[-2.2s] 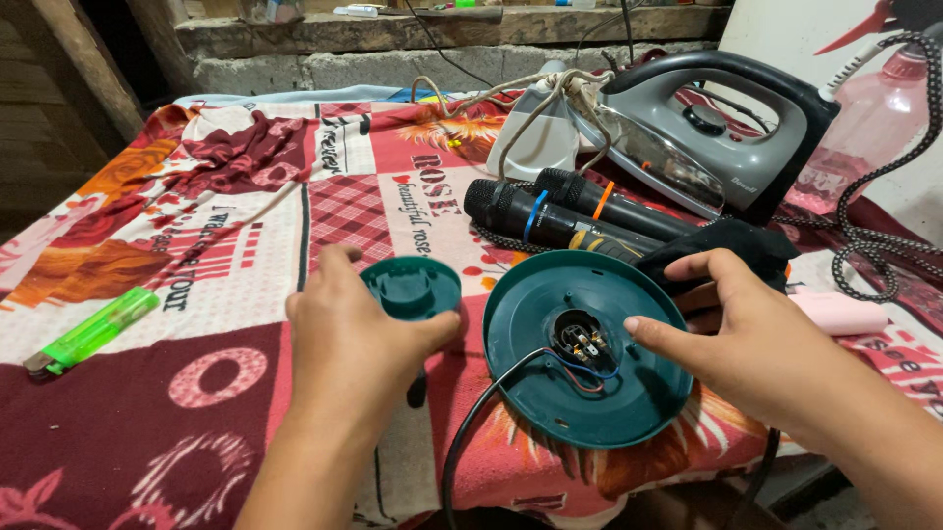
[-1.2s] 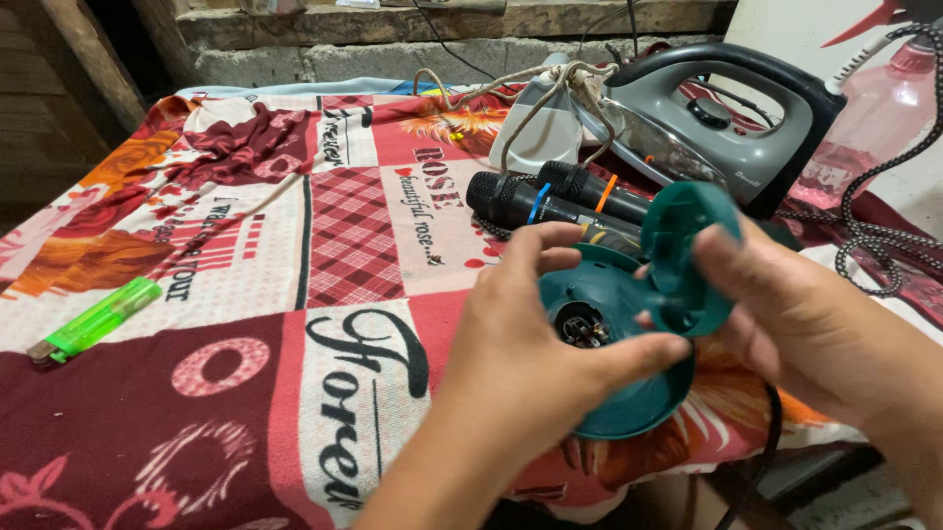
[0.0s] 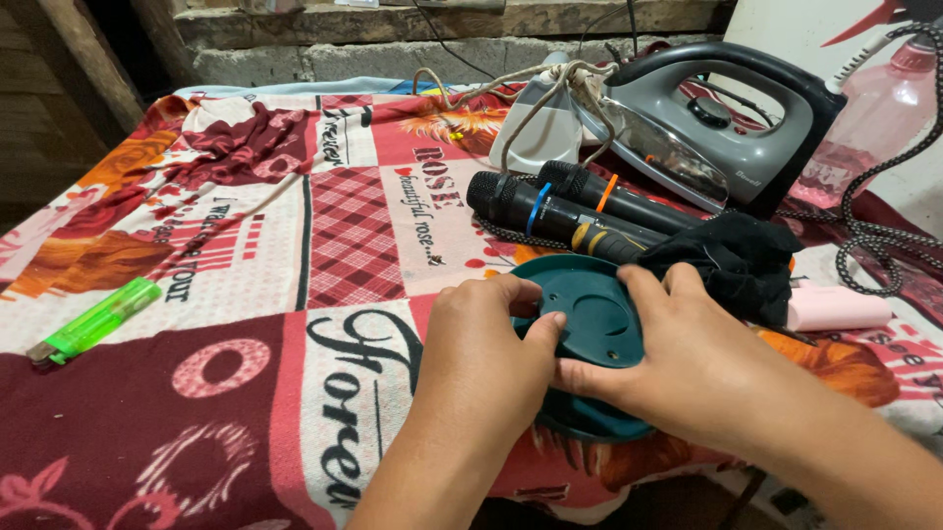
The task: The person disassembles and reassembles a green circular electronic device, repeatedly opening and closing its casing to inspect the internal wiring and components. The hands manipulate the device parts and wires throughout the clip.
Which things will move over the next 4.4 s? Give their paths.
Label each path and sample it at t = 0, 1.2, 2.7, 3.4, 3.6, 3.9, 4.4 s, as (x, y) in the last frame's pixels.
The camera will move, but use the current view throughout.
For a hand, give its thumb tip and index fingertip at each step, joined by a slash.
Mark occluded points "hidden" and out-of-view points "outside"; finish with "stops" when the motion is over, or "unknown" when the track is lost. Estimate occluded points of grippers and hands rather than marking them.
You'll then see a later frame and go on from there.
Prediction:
large green round base with cord: (585, 353) (583, 362) (608, 351) (597, 348) (594, 337) (595, 311) (599, 312)
small green round cover: (592, 318) (592, 317) (701, 286) (660, 262) (683, 228) (737, 223) (715, 245)
left hand: (556, 317)/(530, 291) (514, 329)/(477, 347) (572, 313)/(565, 302) (583, 304)/(559, 306) (572, 295)/(544, 283) (558, 275)/(517, 252) (549, 221)/(584, 262)
right hand: (571, 376)/(640, 281) (601, 356)/(578, 287) (723, 266)/(680, 274) (692, 269)/(649, 225) (736, 213)/(654, 203) (849, 167)/(671, 179) (828, 193)/(686, 190)

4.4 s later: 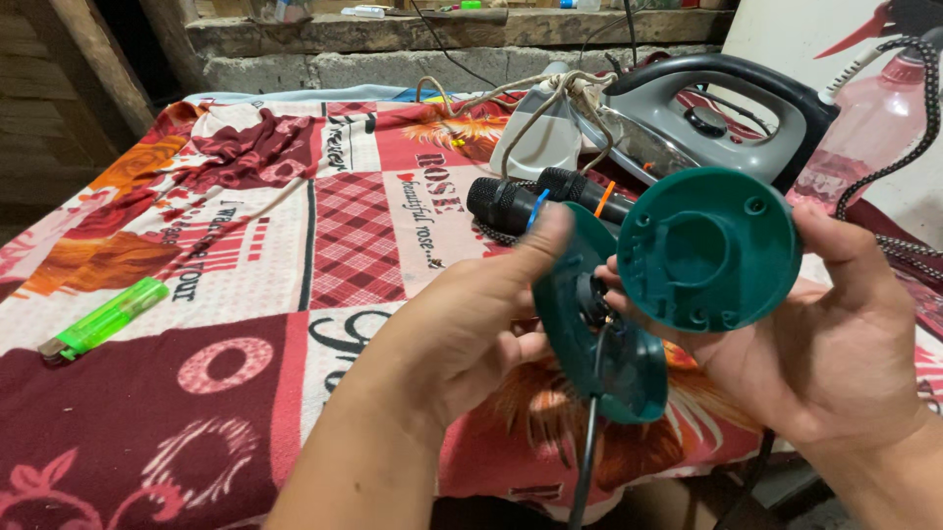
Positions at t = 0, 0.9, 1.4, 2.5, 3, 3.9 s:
large green round base with cord: (595, 312) (612, 276) (619, 280) (605, 279) (600, 287) (576, 317)
small green round cover: (707, 250) (670, 249) (668, 257) (652, 264) (634, 268) (586, 292)
left hand: (548, 226)/(583, 267) (586, 258)/(615, 294) (586, 263)/(609, 299) (571, 258)/(612, 290) (577, 255)/(624, 287) (547, 261)/(601, 282)
right hand: (813, 200)/(680, 197) (723, 226)/(630, 230) (702, 237)/(618, 241) (683, 240)/(614, 249) (659, 236)/(597, 255) (548, 249)/(545, 281)

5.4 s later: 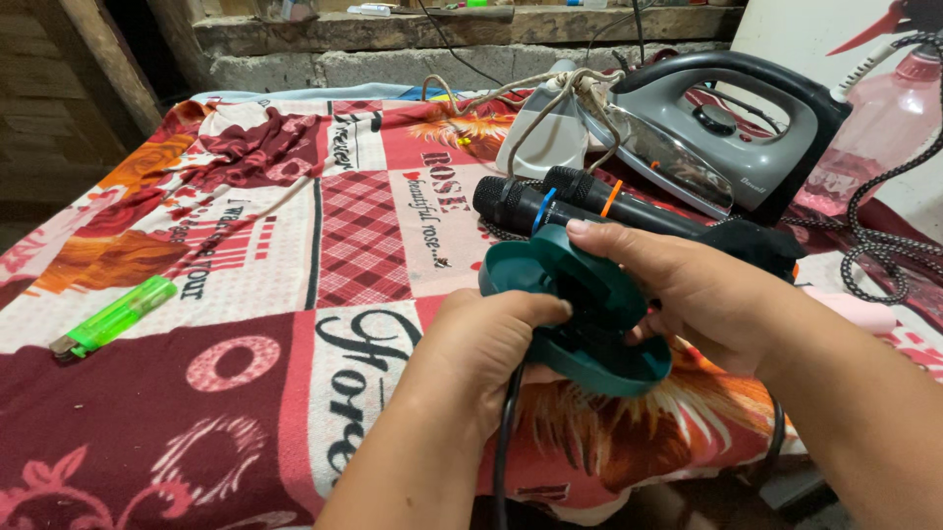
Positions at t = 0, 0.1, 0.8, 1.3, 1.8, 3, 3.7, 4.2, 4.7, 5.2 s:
large green round base with cord: (575, 327) (575, 330) (580, 325) (590, 315) (623, 325) (649, 358) (635, 309) (641, 306) (642, 306) (646, 299)
small green round cover: (592, 277) (590, 278) (599, 252) (612, 233) (619, 241) (617, 231) (631, 260) (629, 260) (633, 254) (637, 250)
left hand: (565, 299)/(574, 298) (558, 304)/(565, 301) (560, 300)/(569, 296) (566, 285)/(576, 280) (586, 280)/(586, 286) (631, 256)/(579, 234) (608, 243)/(634, 254) (610, 243)/(634, 248) (610, 248)/(634, 244) (603, 248)/(627, 244)
right hand: (580, 227)/(573, 280) (577, 232)/(570, 281) (639, 207)/(572, 232) (645, 183)/(601, 195) (644, 193)/(598, 211) (653, 240)/(601, 248) (636, 225)/(600, 269) (635, 221)/(602, 267) (637, 203)/(607, 250) (637, 196)/(606, 249)

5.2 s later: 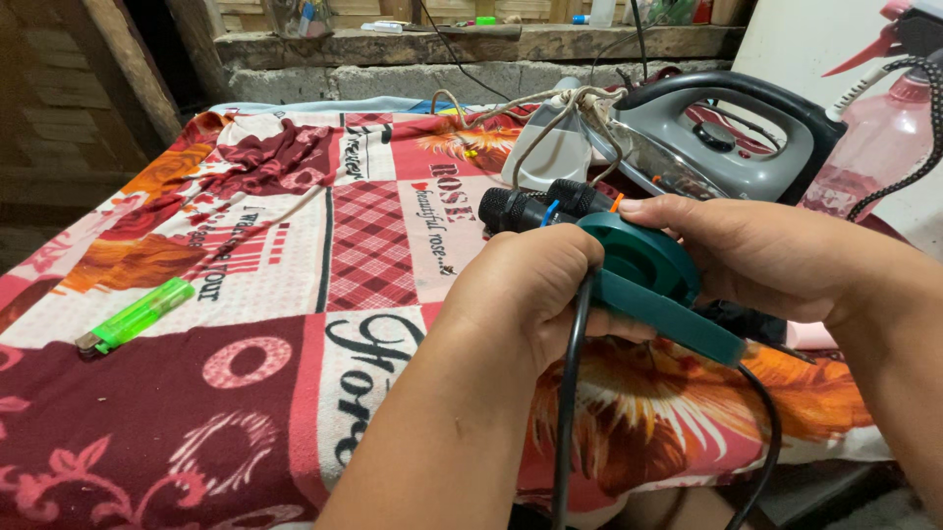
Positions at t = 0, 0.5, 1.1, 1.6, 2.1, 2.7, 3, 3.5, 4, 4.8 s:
small green round cover: (638, 259) (638, 258) (644, 259) (646, 246) (657, 238) (671, 238) (673, 235) (664, 234) (652, 241) (636, 242)
left hand: (605, 256)/(628, 253) (606, 252)/(631, 251) (605, 261)/(635, 254) (603, 256)/(627, 262) (603, 260)/(630, 267) (593, 263)/(621, 270) (578, 279)/(606, 285) (556, 315)/(587, 319) (559, 312)/(590, 315) (563, 323)/(594, 325)
right hand: (639, 208)/(609, 258) (633, 206)/(608, 254) (647, 201)/(615, 248) (657, 176)/(627, 233) (686, 168)/(647, 231) (708, 174)/(648, 211) (709, 168)/(647, 211) (708, 159)/(661, 216) (676, 185)/(628, 229) (650, 207)/(623, 242)

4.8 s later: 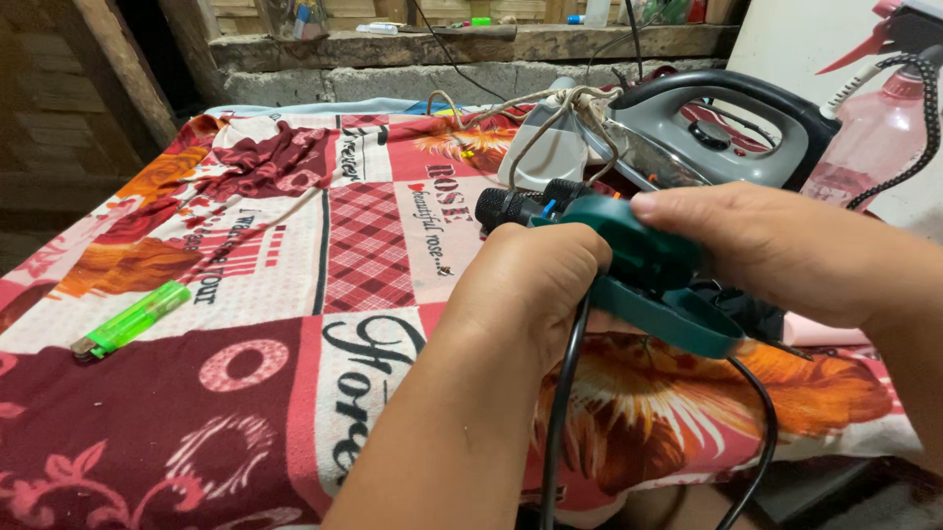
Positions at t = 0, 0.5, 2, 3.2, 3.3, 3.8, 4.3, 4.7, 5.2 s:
large green round base with cord: (642, 309) (638, 303) (646, 287) (620, 261) (621, 262) (596, 300) (603, 306) (606, 314) (611, 306)
small green round cover: (634, 243) (636, 232) (643, 251) (628, 242) (627, 245) (602, 295) (606, 307) (608, 310) (611, 300)
left hand: (562, 324)/(593, 326) (549, 318)/(582, 320) (606, 225)/(616, 237) (582, 243)/(572, 227) (581, 252)/(570, 228) (574, 319)/(562, 252) (580, 305)/(564, 261) (584, 302)/(577, 273) (567, 301)/(577, 272)
right hand: (647, 208)/(621, 243) (652, 180)/(619, 237) (651, 243)/(625, 237) (642, 292)/(618, 233) (641, 294)/(617, 236) (626, 280)/(645, 223) (640, 295)/(639, 240) (641, 298)/(649, 229) (651, 296)/(647, 219)

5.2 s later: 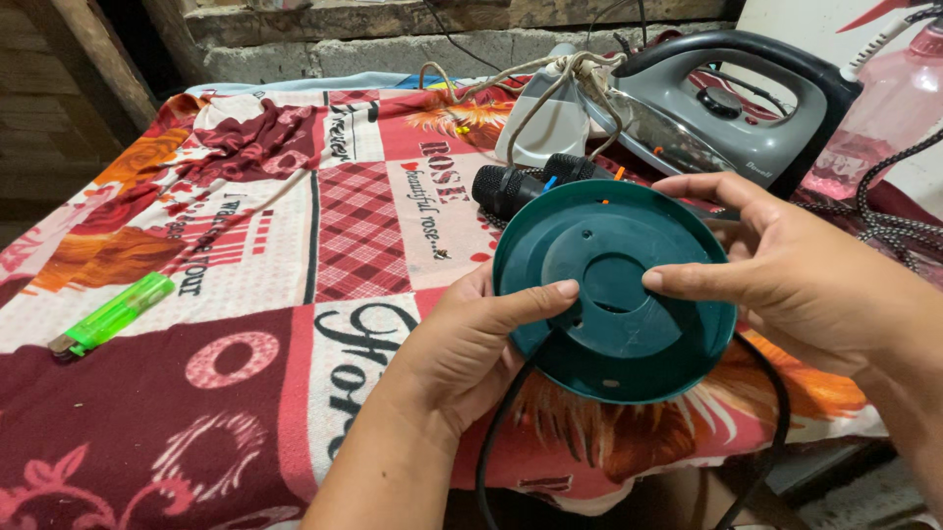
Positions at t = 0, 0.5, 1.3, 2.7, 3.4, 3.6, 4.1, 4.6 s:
small green round cover: (614, 284) (604, 273) (605, 277) (616, 264) stops
left hand: (568, 288)/(579, 255) (566, 287)/(563, 243) (569, 288)/(561, 235) (574, 248)/(569, 226) (589, 246)/(575, 230) (588, 245)/(572, 220) (583, 253)/(575, 226) (575, 266)/(580, 244)
right hand: (657, 278)/(652, 195) (682, 277)/(661, 193) (675, 281)/(650, 227) (653, 248)/(658, 225) (647, 239)/(678, 228) (647, 233)/(677, 222) (651, 234)/(687, 186) (645, 276)/(695, 185)

